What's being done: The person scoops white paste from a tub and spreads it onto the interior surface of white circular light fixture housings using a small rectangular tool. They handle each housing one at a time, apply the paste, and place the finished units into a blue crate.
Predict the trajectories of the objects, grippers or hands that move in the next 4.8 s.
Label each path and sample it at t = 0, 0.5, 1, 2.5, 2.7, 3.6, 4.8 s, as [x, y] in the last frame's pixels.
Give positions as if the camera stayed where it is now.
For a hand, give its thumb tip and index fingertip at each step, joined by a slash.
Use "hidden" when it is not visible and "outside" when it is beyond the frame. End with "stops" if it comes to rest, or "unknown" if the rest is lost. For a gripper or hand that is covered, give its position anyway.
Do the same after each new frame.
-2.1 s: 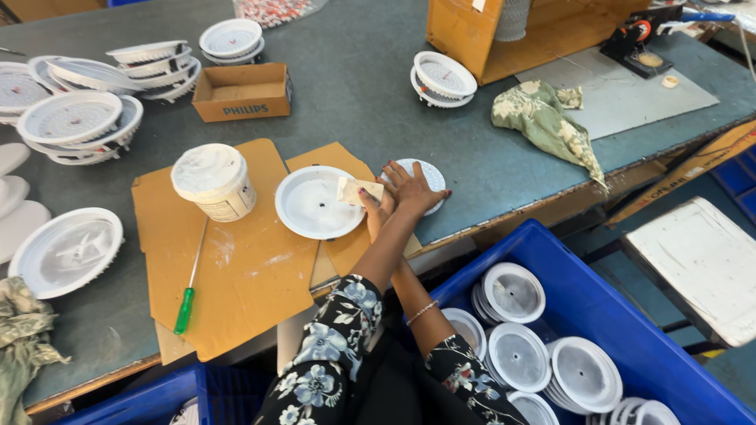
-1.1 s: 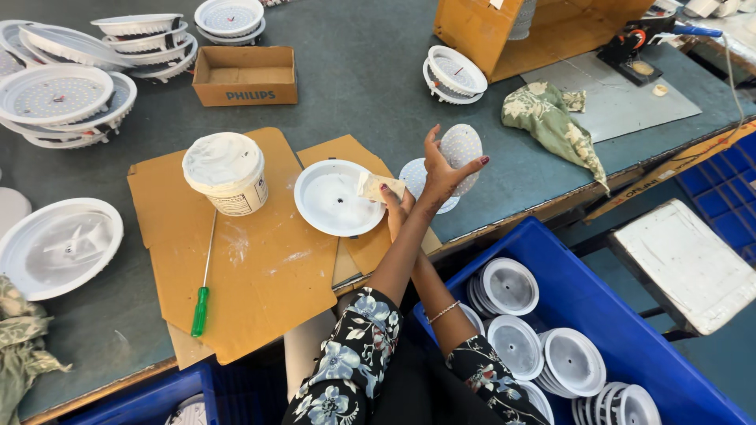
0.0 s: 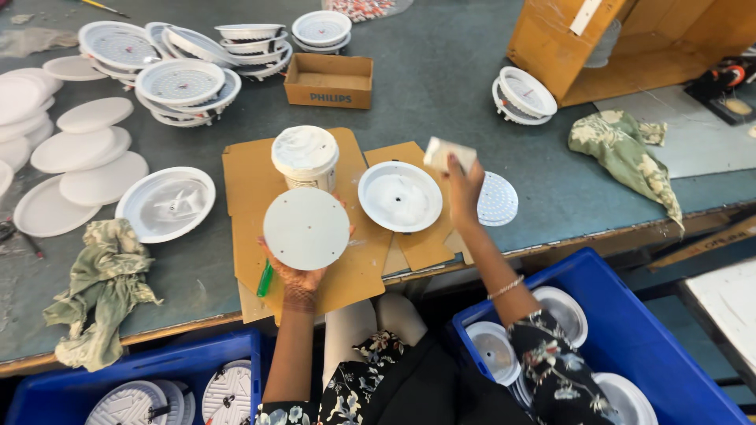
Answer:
small rectangular metal scraper: [449, 156] [318, 123] [297, 143] [322, 175] [297, 210] [315, 205] [306, 227]
left hand: [250, 240]/[299, 196] [253, 235]/[308, 194] [253, 231]/[305, 196] [256, 225]/[295, 199] [261, 226]/[295, 203] [269, 226]/[311, 203] [281, 225]/[313, 205]
right hand: [444, 156]/[442, 156] [322, 127]/[311, 122] [295, 150]/[287, 134] [325, 180]/[318, 169] [312, 223]/[295, 201] [321, 208]/[308, 193] [310, 231]/[303, 218]

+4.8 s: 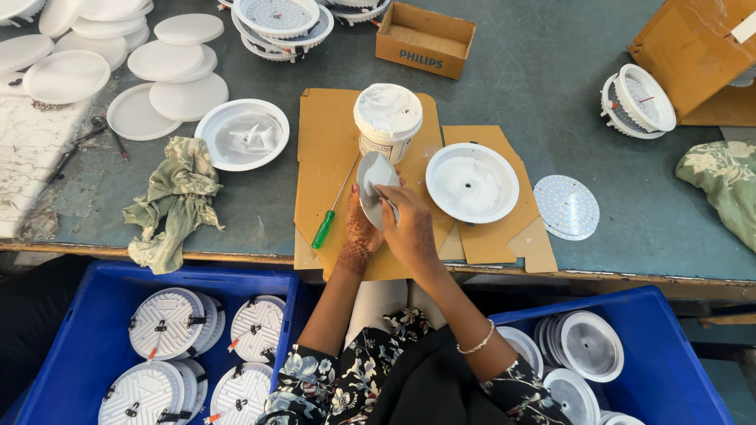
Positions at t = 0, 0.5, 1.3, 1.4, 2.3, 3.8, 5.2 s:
small rectangular metal scraper: [383, 195] [387, 180] [378, 226] [384, 234] [400, 200] [389, 197] [568, 207]
round LED circuit plate: [378, 190] [379, 191] [379, 192] [380, 192] [383, 195] [378, 191] outside
left hand: [352, 185]/[387, 171] [355, 181]/[384, 171] [340, 178]/[385, 168] [340, 177]/[387, 167] [345, 176]/[395, 169] [337, 183]/[379, 167] outside
right hand: [386, 199]/[382, 184] [383, 185]/[382, 171] [386, 228]/[370, 211] [393, 233]/[376, 217] [424, 210]/[413, 197] [390, 212]/[392, 188] [572, 200]/[561, 191]

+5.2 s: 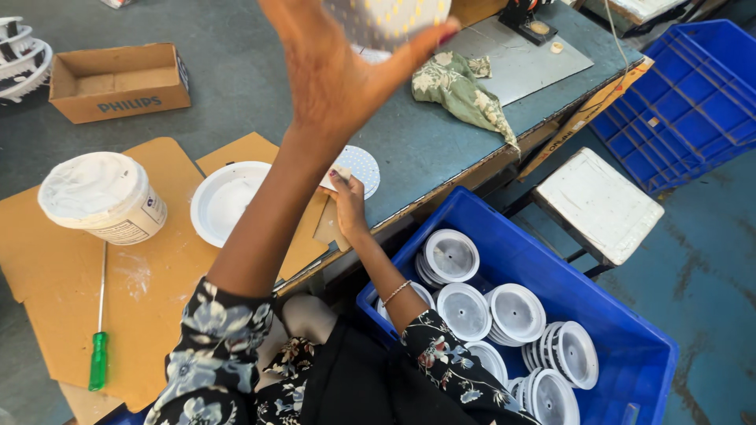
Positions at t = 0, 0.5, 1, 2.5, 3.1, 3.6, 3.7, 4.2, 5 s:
small rectangular metal scraper: [335, 178] [335, 177] [321, 174] [319, 173] [321, 173] [320, 174] [319, 174] [347, 199] [480, 321]
round LED circuit plate: [387, 14] [332, 50] [297, 72] [228, 205] [244, 103] hidden hidden hidden hidden
white round light housing: [236, 204] [236, 204] [236, 204] [239, 205] [245, 103] hidden hidden hidden hidden
right hand: [333, 172]/[323, 169] [333, 171]/[323, 168] [332, 171]/[324, 169] [329, 171]/[324, 168] [332, 169]/[325, 169] [329, 171]/[321, 169] [329, 172]/[320, 171] [362, 199]/[350, 196] [482, 311]/[487, 311]

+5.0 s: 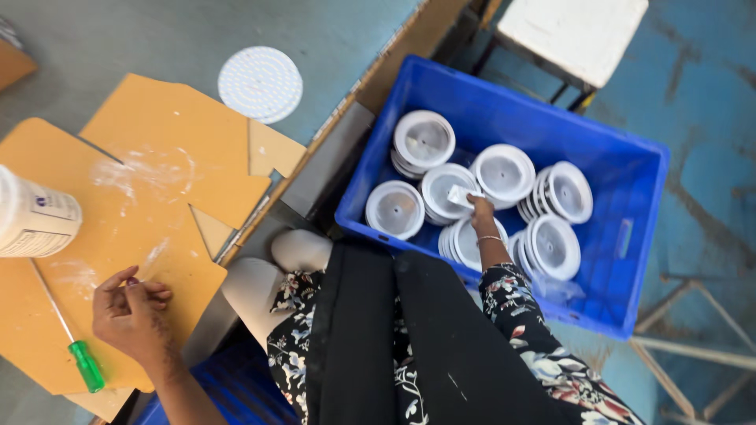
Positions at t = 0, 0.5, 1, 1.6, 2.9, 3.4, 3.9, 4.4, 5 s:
small rectangular metal scraper: [464, 197] [450, 198] [489, 187] [170, 203] outside outside outside outside outside
white round light housing: [450, 190] [444, 188] [478, 175] [145, 218] [107, 235] [108, 233] [110, 233] [116, 229] [119, 226]
left hand: [133, 285]/[137, 274] [127, 277]/[132, 267] [112, 288]/[116, 277] [49, 291]/[87, 240] [101, 286]/[54, 252] [99, 285]/[57, 252] [53, 282]/[71, 248] [65, 277]/[82, 246] [69, 276]/[86, 247]
right hand: [464, 187]/[469, 184] [449, 189]/[452, 190] [495, 178]/[504, 178] [162, 192]/[159, 185] outside outside outside outside outside

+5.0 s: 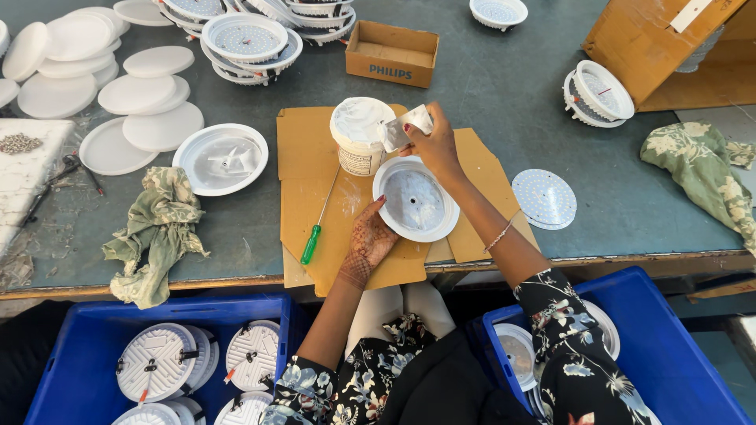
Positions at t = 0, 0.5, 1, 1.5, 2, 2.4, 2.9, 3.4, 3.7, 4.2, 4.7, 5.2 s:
small rectangular metal scraper: [404, 129] [389, 129] [367, 113] [353, 106] [421, 136] [415, 187] [428, 218] [441, 222] [419, 219] [451, 223] [468, 221] [474, 218]
white round light housing: [416, 198] [415, 200] [415, 201] [416, 199] [416, 199] [415, 198] [416, 199] [425, 210] [425, 207] [427, 208] [432, 208] [434, 208]
left hand: [381, 200]/[393, 192] [381, 199]/[394, 190] [380, 200]/[395, 190] [381, 198]/[396, 190] [380, 196]/[392, 188] [379, 194]/[395, 187] [386, 202]/[392, 192] [394, 207]/[400, 191] [392, 205]/[399, 195] [394, 205]/[400, 196] [399, 203]/[404, 189] [399, 201]/[403, 188]
right hand: [407, 125]/[415, 118] [388, 127]/[397, 118] [365, 114]/[374, 95] [348, 109]/[359, 89] [427, 139]/[438, 130] [433, 208]/[416, 185] [442, 230]/[426, 212] [442, 229]/[436, 222] [425, 223]/[419, 217] [445, 231]/[447, 224] [462, 224]/[465, 220] [468, 220]/[467, 216]

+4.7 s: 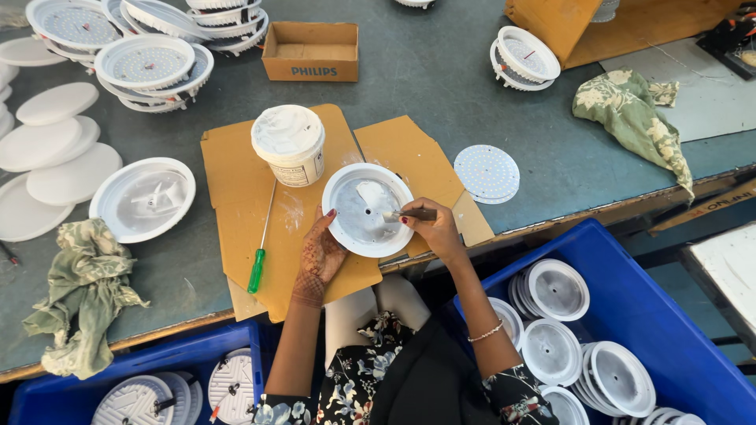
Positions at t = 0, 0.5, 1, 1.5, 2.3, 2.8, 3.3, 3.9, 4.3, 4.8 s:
small rectangular metal scraper: [409, 215] [414, 211] [420, 206] [425, 203] stops
left hand: [332, 213]/[337, 196] [332, 211]/[336, 195] [350, 224]/[346, 195] [361, 236]/[356, 199] [364, 242]/[357, 201] stops
right hand: [404, 219]/[405, 214] [407, 215]/[407, 211] [414, 211]/[415, 207] [419, 208]/[419, 206] stops

